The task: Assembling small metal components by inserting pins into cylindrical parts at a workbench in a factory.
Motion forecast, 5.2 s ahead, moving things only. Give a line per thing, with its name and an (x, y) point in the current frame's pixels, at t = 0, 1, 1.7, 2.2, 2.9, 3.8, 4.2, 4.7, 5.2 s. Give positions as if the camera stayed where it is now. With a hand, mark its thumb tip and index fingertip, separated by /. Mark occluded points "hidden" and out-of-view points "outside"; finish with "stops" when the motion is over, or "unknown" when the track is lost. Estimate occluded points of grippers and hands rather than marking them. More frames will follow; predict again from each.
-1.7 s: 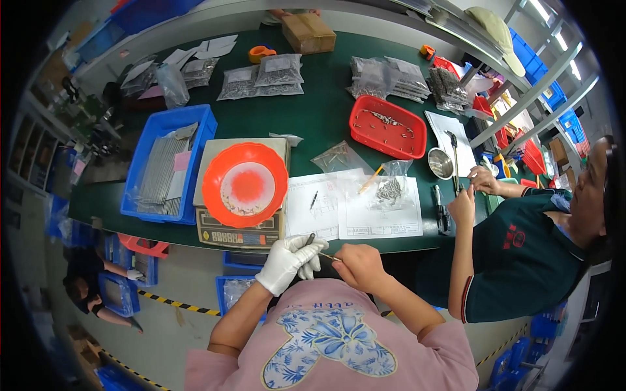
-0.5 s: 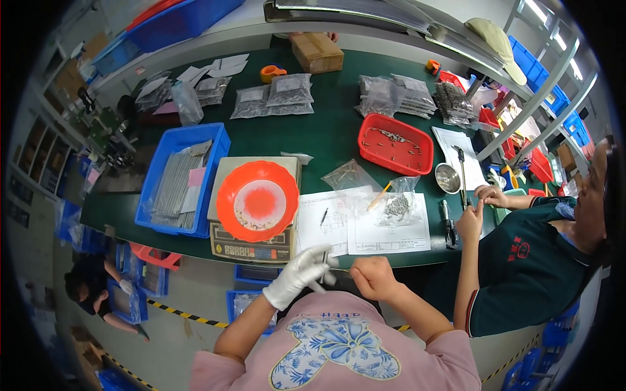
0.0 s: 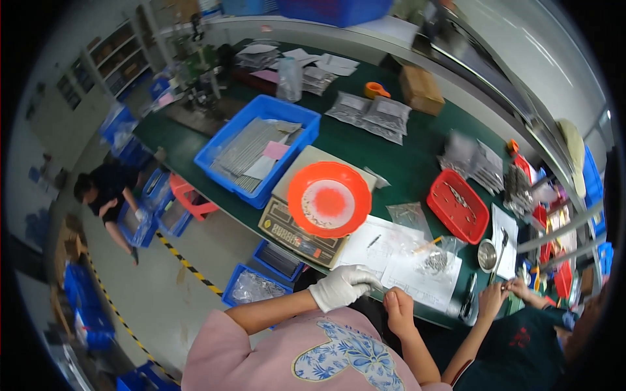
dark cylindrical metal tool: (373, 279) (380, 282) (381, 275) (373, 277) (369, 277) (357, 279) (363, 278) (372, 277) (375, 278)
small silver metal pin: (385, 288) (401, 282) (398, 281) (389, 286) (385, 289) (387, 284) (386, 283) (388, 283) (393, 286)
left hand: (367, 287)/(379, 285) (385, 273)/(390, 268) (379, 283)/(389, 272) (369, 286)/(379, 281) (368, 278)/(376, 272) (367, 288)/(376, 279) (367, 281)/(377, 275) (372, 273)/(377, 260) (371, 279)/(378, 266)
right hand: (389, 296)/(387, 301) (409, 281)/(410, 291) (407, 280)/(407, 293) (397, 284)/(395, 296) (393, 286)/(390, 296) (391, 285)/(390, 293) (392, 283)/(390, 293) (391, 285)/(391, 293) (401, 285)/(397, 292)

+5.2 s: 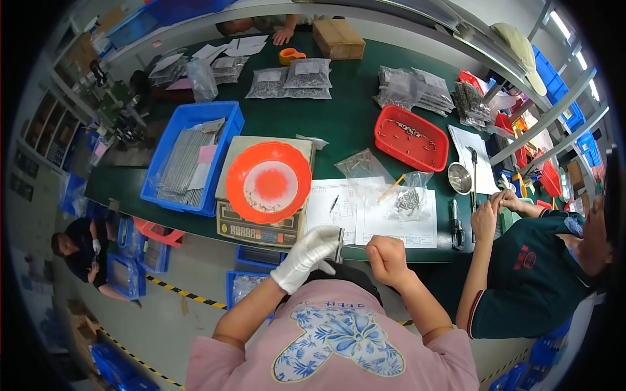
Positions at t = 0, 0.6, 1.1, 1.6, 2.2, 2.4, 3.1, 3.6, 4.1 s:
dark cylindrical metal tool: (339, 245) (324, 234) (321, 242) (329, 247) (337, 253) (333, 248) (333, 238) (323, 242) (318, 241)
small silver metal pin: (362, 247) (355, 248) (346, 257) (347, 257) (351, 250) (354, 256) (352, 249) (346, 251) (342, 253)
left hand: (335, 248)/(338, 232) (330, 243)/(334, 240) (327, 251)/(329, 257) (330, 258)/(334, 248) (333, 254)/(336, 243) (335, 254)/(340, 246) (337, 241)/(339, 229) (334, 243)/(336, 251) (329, 242)/(335, 247)
right hand: (369, 244)/(370, 252) (356, 251)/(360, 246) (350, 257)/(358, 256) (352, 259)/(357, 266) (359, 247)/(363, 260) (359, 254)/(367, 258) (356, 248)/(362, 257) (351, 251)/(355, 250) (347, 254)/(350, 254)

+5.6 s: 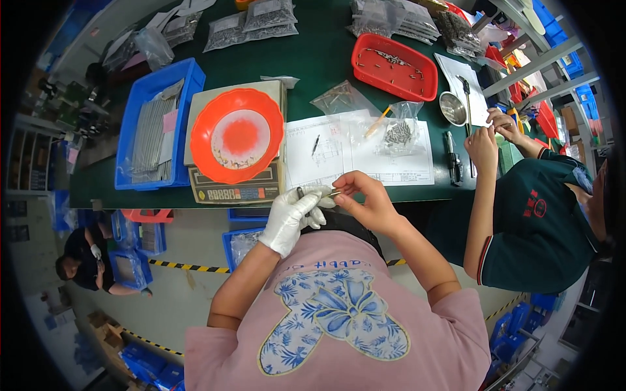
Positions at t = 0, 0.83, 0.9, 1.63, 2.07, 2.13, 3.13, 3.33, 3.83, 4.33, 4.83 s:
dark cylindrical metal tool: (300, 194) (300, 191) (300, 191) (303, 190) (303, 189) (303, 189) (304, 193) (304, 193) (292, 197) (280, 213) (274, 210)
small silver metal pin: (335, 193) (333, 190) (334, 190) (334, 188) (336, 189) (334, 189) (333, 191) (334, 191) (357, 163) (369, 157) hidden
right hand: (340, 196)/(340, 191) (338, 192)/(337, 187) (338, 191)/(337, 188) (341, 182)/(339, 190) (341, 184)/(338, 186) (341, 182)/(339, 186) (338, 187)/(337, 199) (339, 189)/(337, 194) (360, 164)/(364, 163) (368, 156)/(375, 158) (405, 86)/(411, 90)

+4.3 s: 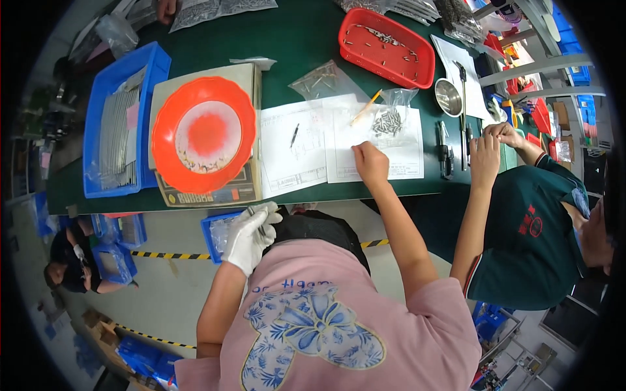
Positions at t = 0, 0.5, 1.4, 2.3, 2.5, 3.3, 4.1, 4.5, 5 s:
dark cylindrical metal tool: (256, 219) (250, 216) (250, 218) (253, 209) (279, 196) (290, 209) (360, 204) (387, 208) (397, 210)
small silver metal pin: hidden hidden hidden (363, 149) (334, 203) (329, 223) (373, 221) (393, 225) (393, 217)
left hand: (262, 211)/(270, 205) (256, 209)/(266, 205) (257, 212)/(266, 208) (265, 204)/(270, 199) (290, 200)/(300, 195) (306, 212)/(316, 210) (370, 199)/(369, 198) (395, 208)/(396, 207) (406, 220)/(411, 189)
right hand: (353, 146)/(360, 149) (399, 70)/(405, 76) (377, 142)/(384, 145) (365, 154)/(367, 150) (343, 204)/(345, 200) (337, 226)/(344, 222) (373, 230)/(370, 231) (396, 231)/(384, 236) (391, 222)/(378, 236)

